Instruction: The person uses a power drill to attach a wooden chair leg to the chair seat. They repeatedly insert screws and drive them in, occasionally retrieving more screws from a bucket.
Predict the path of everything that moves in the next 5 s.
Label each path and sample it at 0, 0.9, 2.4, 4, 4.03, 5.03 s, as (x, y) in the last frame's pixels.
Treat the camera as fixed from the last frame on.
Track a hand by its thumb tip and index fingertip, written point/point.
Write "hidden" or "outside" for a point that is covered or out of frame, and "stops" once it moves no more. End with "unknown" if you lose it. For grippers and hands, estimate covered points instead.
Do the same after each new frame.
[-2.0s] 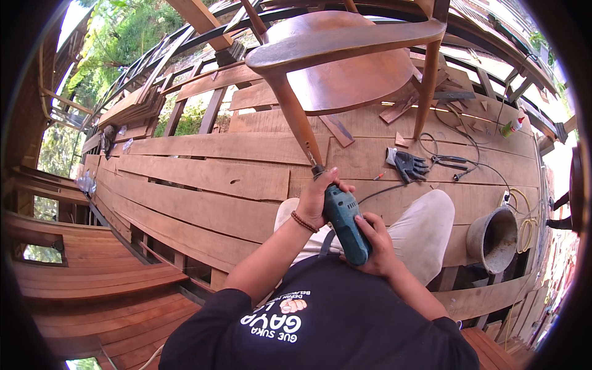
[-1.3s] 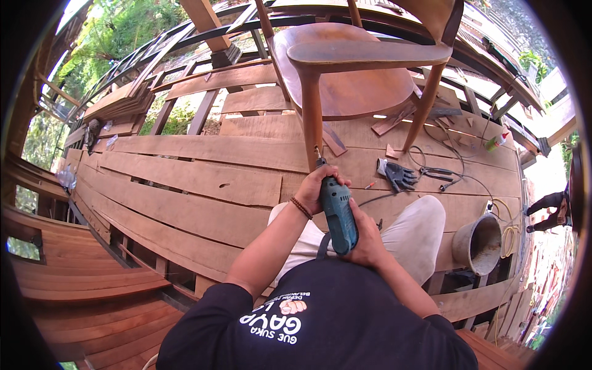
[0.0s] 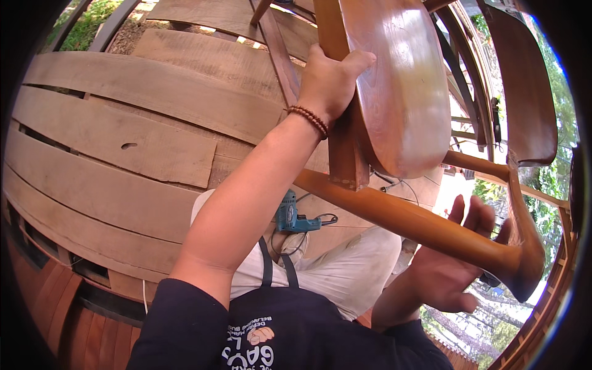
teal power drill: (292, 217) (292, 217) (317, 258) (314, 245) (314, 245) (315, 255)
wooden armchair: (402, 97) (399, 100) (434, 112) (437, 114) (437, 113) (431, 113)
left hand: (368, 56)/(350, 54) (366, 57)/(354, 59) (326, 221)/(331, 218) (459, 170)/(428, 166) (461, 169)/(429, 168) (464, 189)/(423, 176)
right hand: (486, 291)/(500, 214) (505, 237)/(497, 226) (314, 281)/(311, 245) (297, 281)/(326, 244) (296, 281)/(327, 246) (297, 283)/(336, 250)

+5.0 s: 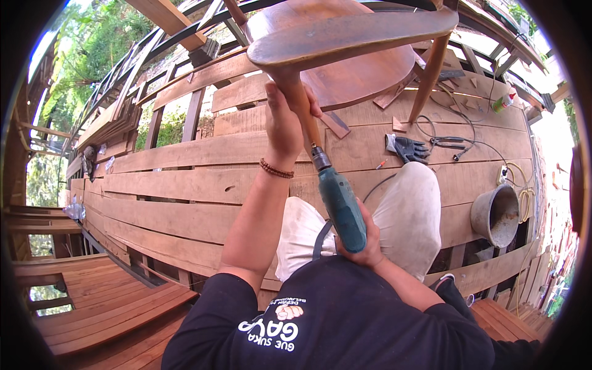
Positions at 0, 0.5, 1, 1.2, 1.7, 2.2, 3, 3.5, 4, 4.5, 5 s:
teal power drill: (339, 203) (338, 202) (339, 205) (339, 206) (340, 212) (352, 216) (347, 211) (346, 211) (376, 183) (370, 179) (378, 185)
wooden armchair: (340, 57) (339, 56) (339, 56) (339, 55) (343, 57) (347, 55) (334, 54) (332, 54) (347, 60) (362, 60) (358, 65)
left hand: (261, 84)/(306, 93) (254, 83)/(306, 93) (253, 89)/(305, 95) (251, 89)/(304, 95) (249, 85)/(299, 91) (258, 100)/(292, 100) (289, 112)/(293, 108) (287, 115)/(293, 112) (233, 54)/(254, 48) (383, 35)/(330, 18) (362, 31)/(311, 21)
right hand: (339, 238)/(360, 197) (335, 245)/(355, 196) (335, 246)/(351, 199) (335, 247)/(352, 199) (337, 251)/(356, 205) (349, 255)/(365, 208) (348, 250)/(365, 202) (346, 250)/(364, 202) (366, 202)/(371, 188) (364, 174)/(363, 178) (378, 187)/(381, 195)

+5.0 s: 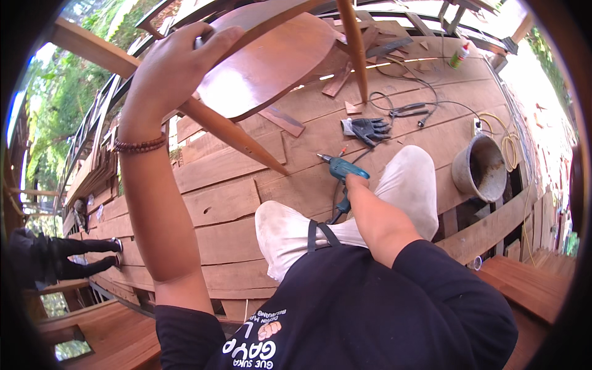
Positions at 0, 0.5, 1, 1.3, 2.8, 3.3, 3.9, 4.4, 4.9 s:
teal power drill: (346, 172) (339, 183) stops
wooden armchair: (264, 63) (262, 59) (226, 47) (276, 90) (305, 95) (291, 78) (280, 74) (278, 76) (297, 88)
left hand: (236, 34)/(206, 41) (259, 41)/(219, 53) (303, 89)/(264, 70) (203, 159)/(215, 153) (253, 134)/(273, 122) (241, 124)/(261, 109) (230, 116)/(243, 107) (228, 125)/(243, 114) (263, 152)/(281, 134)
right hand: (347, 174)/(354, 181) (336, 79)/(341, 60) (303, 44)/(326, 51) (409, 164)/(416, 153) (402, 113)/(403, 110) (399, 156)/(400, 149) (294, 164)/(293, 158) (309, 160)/(308, 157) (334, 183)/(325, 179)

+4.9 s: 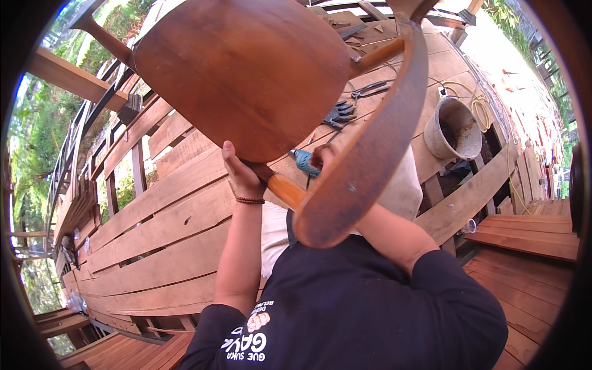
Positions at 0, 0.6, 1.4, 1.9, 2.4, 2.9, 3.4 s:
wooden armchair: (254, 79) (258, 90) hidden hidden hidden hidden (251, 57)
black-handled pliers: (370, 90) (370, 90) (370, 90) (370, 99) (392, 125) (402, 166) (428, 196)
left hand: (227, 140)/(244, 123) (240, 153)/(251, 138) unknown
right hand: (304, 162)/(295, 161) (307, 180)/(303, 179) (364, 109)/(364, 104) (368, 108)/(368, 104) (389, 126)/(384, 130) (405, 176)/(403, 171) (438, 193)/(433, 189)

